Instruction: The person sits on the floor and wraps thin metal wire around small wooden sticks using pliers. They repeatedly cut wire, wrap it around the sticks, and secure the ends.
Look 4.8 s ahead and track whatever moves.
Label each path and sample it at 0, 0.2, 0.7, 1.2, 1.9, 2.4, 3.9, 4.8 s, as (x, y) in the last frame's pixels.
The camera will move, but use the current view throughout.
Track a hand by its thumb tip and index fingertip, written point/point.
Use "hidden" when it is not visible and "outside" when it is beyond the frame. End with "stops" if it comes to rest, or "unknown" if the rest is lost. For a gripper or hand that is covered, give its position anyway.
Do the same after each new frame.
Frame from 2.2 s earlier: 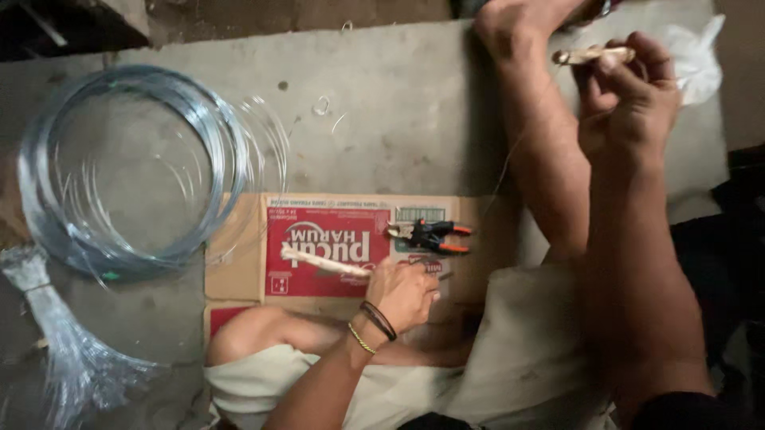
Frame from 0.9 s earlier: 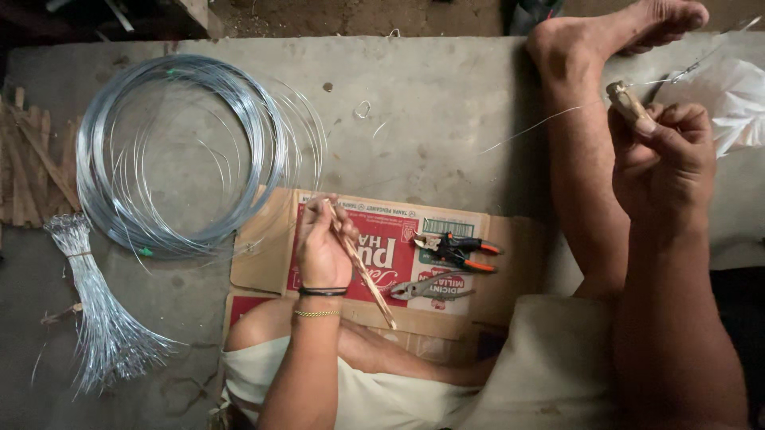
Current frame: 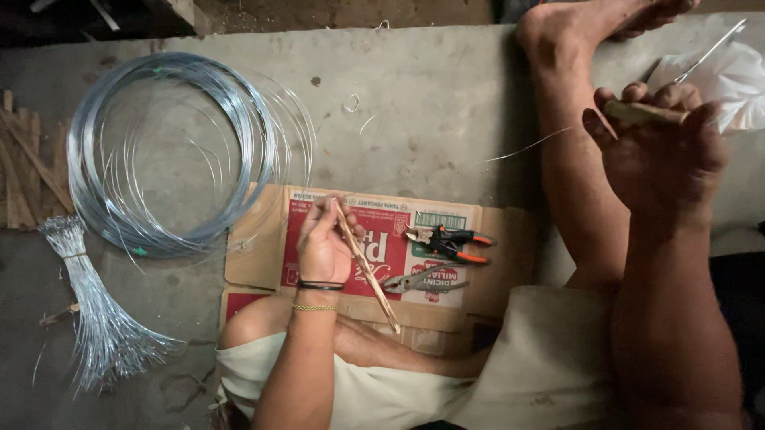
long wooden stick: (365, 265) (370, 271) (373, 264) (348, 255) (316, 166) (397, 200) (376, 203) (375, 201)
short wooden stick: (649, 115) (643, 88) (596, 95) (637, 93) (691, 90) (632, 92) (545, 94) (545, 94)
thin wire strand: (535, 143) (538, 151) (515, 155) (564, 175) (561, 176) (546, 186) (528, 175) (523, 162)
left hand: (330, 206)/(335, 202) (334, 208)/(339, 204) (333, 210)/(334, 205) (350, 266)/(347, 241) (388, 243)/(340, 199) (418, 267)/(403, 214) (426, 260)/(419, 231) (420, 244)/(415, 229)
right hand: (717, 108)/(673, 115) (641, 112)/(649, 92) (593, 113)/(613, 107) (577, 94)/(599, 89) (689, 124)/(709, 126) (639, 119)/(648, 109) (462, 244)/(456, 232) (454, 240)/(442, 216)

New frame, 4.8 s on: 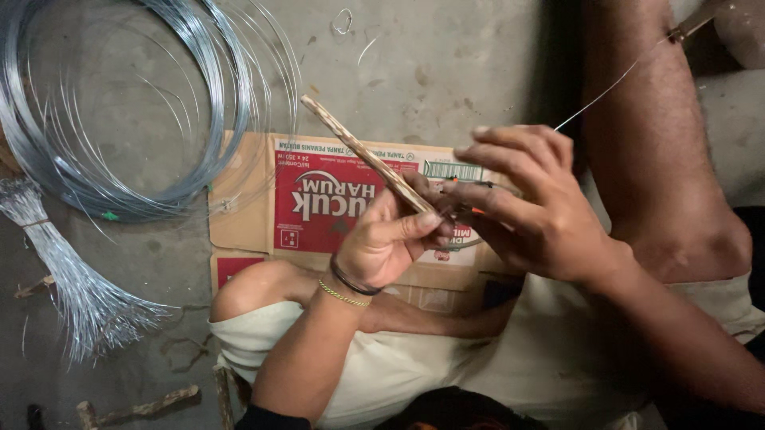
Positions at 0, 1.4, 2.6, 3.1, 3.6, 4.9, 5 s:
long wooden stick: (371, 159) (376, 166) (385, 170) (403, 178) (419, 184) (440, 192) (440, 193)
thin wire strand: (583, 110) (550, 121) (548, 123) (563, 145) (575, 159) (579, 169) (579, 169)
gray metal pliers: (461, 244) (460, 198) (448, 211) (448, 220) (454, 228) (460, 241) (460, 239)
left hand: (428, 216)/(422, 193) (402, 206)/(407, 185) (409, 213)/(423, 192) (415, 223)/(436, 199) (420, 239)/(446, 195) (431, 250)/(459, 212) (431, 248)/(461, 208)
right hand: (474, 217)/(460, 193) (462, 219)/(460, 184) (453, 220)/(444, 187) (445, 219)/(441, 183) (450, 206)/(446, 182) (453, 216)/(457, 200) (457, 216)/(457, 203)

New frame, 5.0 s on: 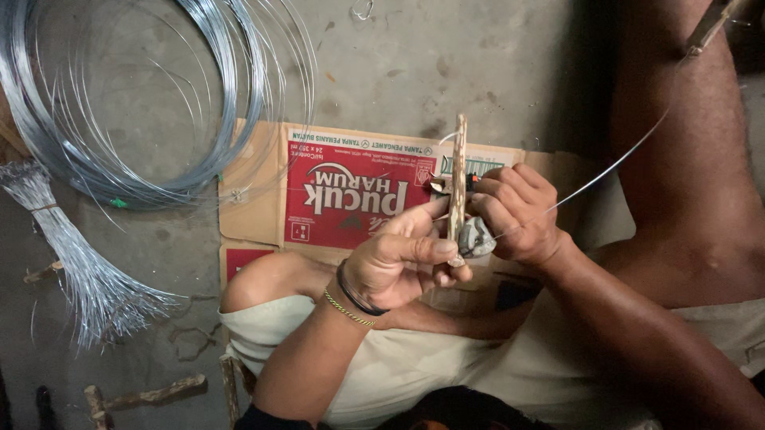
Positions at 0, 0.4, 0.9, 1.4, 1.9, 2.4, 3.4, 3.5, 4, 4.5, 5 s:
long wooden stick: (458, 189) (401, 135) (419, 302) (363, 120) (330, 123) (314, 117) (360, 107) (360, 106) (296, 151) (384, 129) (340, 108)
thin wire strand: (610, 171) (603, 152) (595, 105) (589, 111) (561, 75) (561, 64) (568, 111) (567, 111) (563, 70) (565, 78) (565, 83)
gray metal pliers: (476, 236) (478, 226) (458, 182) (461, 184) (461, 191) (465, 186) (466, 202) (465, 202) (460, 186) (462, 200) (461, 194)
left hand: (446, 247)/(478, 205) (448, 240)/(446, 179) (436, 193)/(442, 188) (421, 192)/(429, 165) (431, 196)/(423, 172) (423, 179)/(416, 163) (434, 204)/(434, 176) (434, 204)/(435, 178) (442, 192)/(426, 170) (426, 202)/(437, 177) (430, 198)/(424, 172)
right hand: (474, 212)/(475, 200) (468, 217)/(480, 197) (476, 199)/(473, 185) (482, 195)/(473, 161) (481, 193)/(471, 177) (477, 207)/(469, 177) (479, 205)/(471, 190) (479, 204)/(473, 187) (482, 213)/(477, 194) (479, 210)/(466, 180) (478, 209)/(474, 190)

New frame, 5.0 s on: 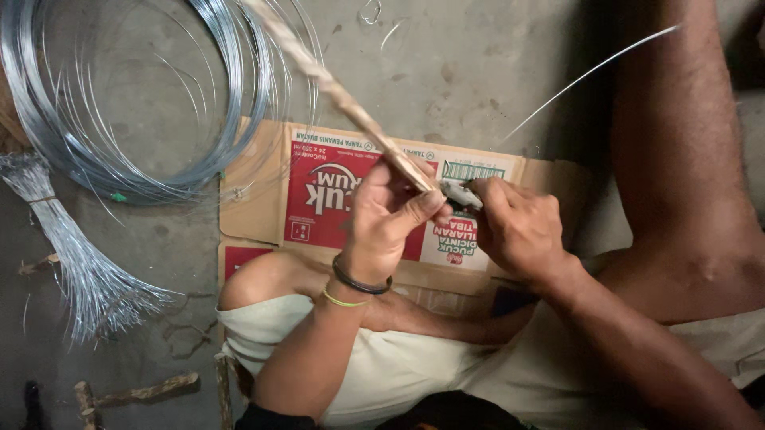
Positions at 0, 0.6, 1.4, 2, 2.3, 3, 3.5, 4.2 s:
long wooden stick: (347, 104) (365, 116) (299, 142) (390, 157) (370, 149) (322, 131) (390, 159) (422, 179)
thin wire strand: (568, 87) (582, 84) (496, 101) (509, 106) (519, 104) (500, 96) (505, 100) (567, 111)
gray metal pliers: (463, 195) (468, 181) (461, 183) (461, 192) (461, 195) (475, 185) (462, 195) (473, 211)
left hand: (433, 196)/(427, 170) (427, 186)/(433, 171) (441, 180)/(430, 169) (416, 193)/(427, 187) (423, 195)/(429, 186) (431, 184)/(426, 172) (416, 196)/(430, 187) (429, 215)/(462, 212)
right hand: (478, 210)/(475, 191) (486, 202)/(479, 171) (478, 205)/(490, 203) (473, 209)/(468, 177) (477, 205)/(470, 184) (496, 216)/(502, 200) (480, 210)/(471, 183) (466, 210)/(473, 185)

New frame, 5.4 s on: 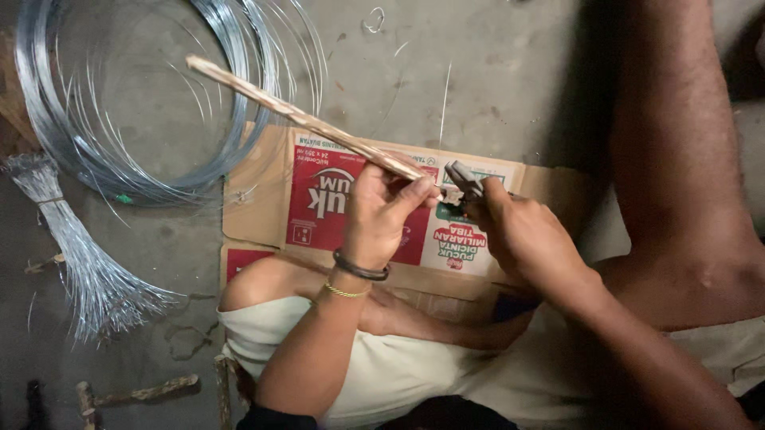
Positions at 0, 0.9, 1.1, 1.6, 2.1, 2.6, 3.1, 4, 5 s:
long wooden stick: (317, 127) (393, 158) (391, 158) (319, 125) (346, 138) (409, 170) (415, 178) (419, 182) (298, 126)
thin wire strand: (447, 96) (472, 130) (470, 130) (456, 100) (473, 89) (498, 110) (499, 116) (494, 121) (500, 101)
gray metal pliers: (466, 183) (466, 205) (465, 205) (457, 189) (463, 198) (469, 211) (473, 215) (474, 218) (456, 193)
left hand: (424, 179)/(417, 169) (422, 203)/(435, 194) (425, 203)/(433, 195) (427, 184)/(416, 174) (422, 196)/(423, 185) (426, 209)/(442, 206) (429, 215)/(449, 210) (429, 219)/(451, 211) (428, 188)/(417, 178)
right hand: (476, 212)/(491, 196) (471, 220)/(468, 195) (476, 219)/(472, 198) (475, 220)/(486, 208) (477, 222)/(478, 202) (483, 213)/(471, 189) (479, 209)/(478, 188) (481, 215)/(480, 193) (485, 222)/(487, 204)

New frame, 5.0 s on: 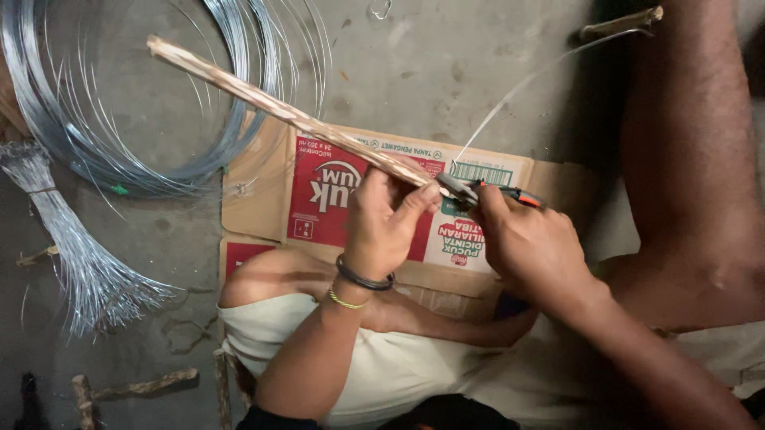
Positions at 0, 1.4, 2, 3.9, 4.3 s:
long wooden stick: (299, 119) (291, 106) (271, 89) (510, 194) (455, 201)
short wooden stick: (622, 24) (622, 24) (605, 7) hidden hidden
thin wire strand: (508, 96) (481, 100) (487, 104) (626, 148) (630, 112)
gray metal pliers: (460, 190) (457, 205) (465, 214) stops
left hand: (432, 185)/(421, 175) (384, 158)/(385, 153) (368, 177)/(356, 162) (516, 303)/(520, 284) (504, 272)/(496, 259)
right hand: (489, 220)/(492, 202) (476, 223)/(469, 198) (568, 29)/outside outside outside

